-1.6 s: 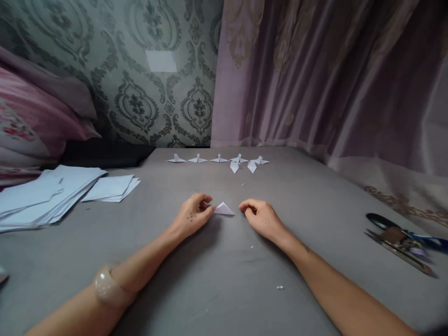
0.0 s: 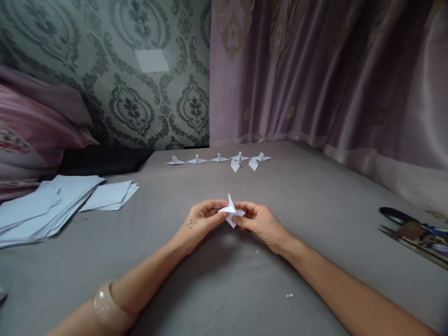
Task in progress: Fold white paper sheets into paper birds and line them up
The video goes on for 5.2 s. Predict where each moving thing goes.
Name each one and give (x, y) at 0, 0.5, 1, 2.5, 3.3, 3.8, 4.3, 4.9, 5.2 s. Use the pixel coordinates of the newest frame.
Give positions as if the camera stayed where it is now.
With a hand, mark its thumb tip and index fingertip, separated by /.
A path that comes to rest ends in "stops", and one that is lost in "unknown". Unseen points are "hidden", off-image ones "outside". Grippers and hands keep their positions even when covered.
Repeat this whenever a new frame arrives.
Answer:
white origami paper: (231, 212) (229, 212) (232, 211) (220, 210) (223, 206) (226, 206) stops
left hand: (229, 211)/(230, 206) (221, 202)/(234, 202) (236, 218)/(239, 203) (207, 210)/(203, 197) (225, 220)/(229, 224) (227, 212)/(223, 217) (228, 213)/(222, 215) (216, 213)/(223, 214) (220, 209)/(218, 193)
right hand: (231, 219)/(229, 208) (232, 215)/(232, 208) (232, 217)/(235, 208) (240, 213)/(231, 208) (243, 221)/(240, 222) (244, 213)/(243, 220) (244, 215)/(236, 217) (247, 223)/(231, 224) (246, 224)/(229, 222)

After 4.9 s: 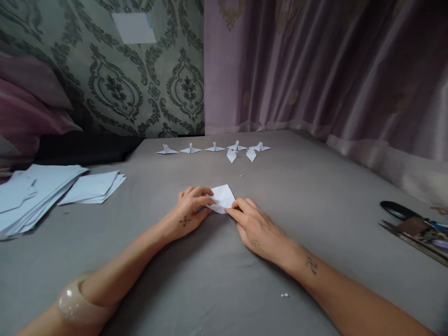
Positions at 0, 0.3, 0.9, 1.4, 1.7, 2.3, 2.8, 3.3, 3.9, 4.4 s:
left hand: (209, 207)/(216, 208) (214, 203)/(212, 186) (221, 213)/(230, 215) (215, 217)/(236, 217) (217, 218)/(234, 217) (214, 216)/(221, 221) (213, 218)/(222, 221) (211, 206)/(219, 190) (218, 214)/(219, 220) (221, 208)/(219, 196)
right hand: (243, 218)/(225, 219) (241, 219)/(223, 217) (246, 208)/(240, 205) (248, 207)/(240, 207) (247, 218)/(230, 217) (251, 222)/(241, 225) (246, 205)/(241, 208) (234, 202)/(227, 203) (236, 212)/(235, 214) (237, 208)/(238, 211)

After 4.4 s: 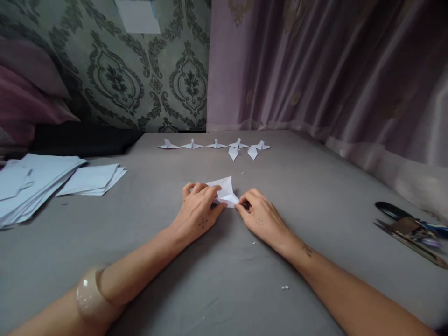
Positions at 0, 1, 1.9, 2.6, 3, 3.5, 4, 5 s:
white origami paper: (224, 193) (229, 192) (229, 194) (228, 192) (228, 190) (231, 203) (230, 181) (225, 197)
left hand: (224, 203)/(222, 192) (220, 202)/(227, 198) (223, 210)/(232, 207) (226, 205)/(230, 205) (226, 200)/(231, 200) (226, 191)/(229, 194) (220, 192)/(227, 190) (217, 223)/(222, 220)
right hand: (239, 205)/(240, 207) (242, 212)/(228, 214) (245, 204)/(244, 208) (244, 207)/(238, 204) (245, 201)/(239, 203) (246, 193)/(248, 188) (246, 193)/(251, 175) (242, 216)/(235, 218)

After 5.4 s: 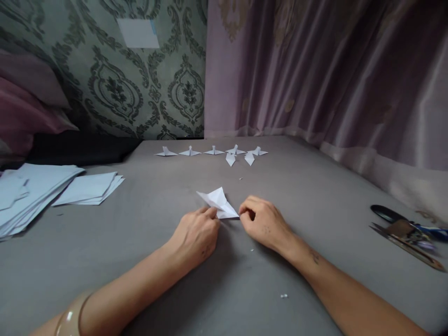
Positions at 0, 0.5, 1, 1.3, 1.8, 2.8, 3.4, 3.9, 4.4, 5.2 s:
left hand: (213, 227)/(212, 236) (213, 222)/(214, 230) (212, 213)/(221, 211) (224, 219)/(224, 224) (222, 214)/(219, 221) (208, 209)/(207, 190) (216, 217)/(225, 217) (218, 222)/(225, 224) (222, 226)/(233, 226) (217, 229)/(231, 228)
right hand: (246, 213)/(241, 217) (226, 215)/(218, 209) (240, 211)/(230, 209) (237, 220)/(231, 219) (236, 214)/(236, 221) (240, 222)/(227, 223) (241, 223)/(230, 230) (237, 215)/(242, 227) (245, 218)/(247, 226) (241, 211)/(237, 212)

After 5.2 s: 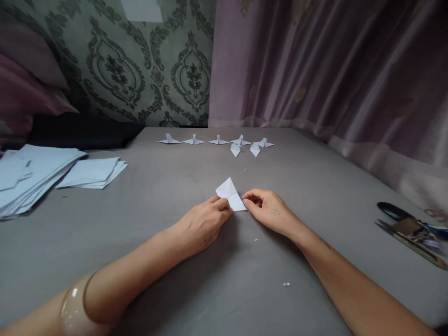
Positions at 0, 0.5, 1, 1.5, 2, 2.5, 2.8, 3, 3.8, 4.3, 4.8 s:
left hand: (222, 218)/(235, 218) (216, 221)/(219, 230) (218, 202)/(225, 201) (227, 207)/(224, 209) (226, 202)/(222, 207) (227, 205)/(226, 209) (229, 204)/(224, 209) (229, 202)/(225, 208) (211, 201)/(213, 197) (218, 200)/(220, 197) (221, 204)/(228, 204)
right hand: (246, 202)/(242, 203) (239, 203)/(241, 206) (246, 199)/(239, 202) (244, 204)/(241, 208) (245, 202)/(245, 205) (246, 205)/(242, 208) (245, 205)/(242, 211) (244, 204)/(242, 210) (244, 212)/(229, 212) (245, 213)/(226, 213) (243, 212)/(228, 215)

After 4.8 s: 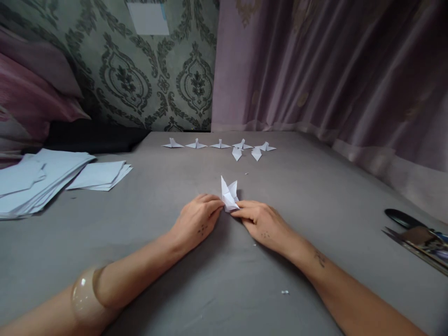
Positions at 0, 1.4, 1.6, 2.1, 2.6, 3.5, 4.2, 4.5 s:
white origami paper: (230, 196) (233, 199) (231, 198) (234, 200) (233, 199) (218, 184) (221, 203) (222, 204)
left hand: (221, 207)/(227, 208) (218, 220)/(235, 215) (217, 219)/(234, 213) (217, 217)/(238, 216) (218, 214)/(236, 214) (215, 187)/(215, 181) (219, 192)/(224, 189) (219, 192)/(224, 189)
right hand: (242, 216)/(227, 219) (251, 214)/(246, 218) (252, 207)/(250, 211) (253, 205)/(251, 205) (250, 203)/(249, 202) (253, 187)/(246, 183) (236, 198)/(232, 203) (230, 206)/(227, 204)

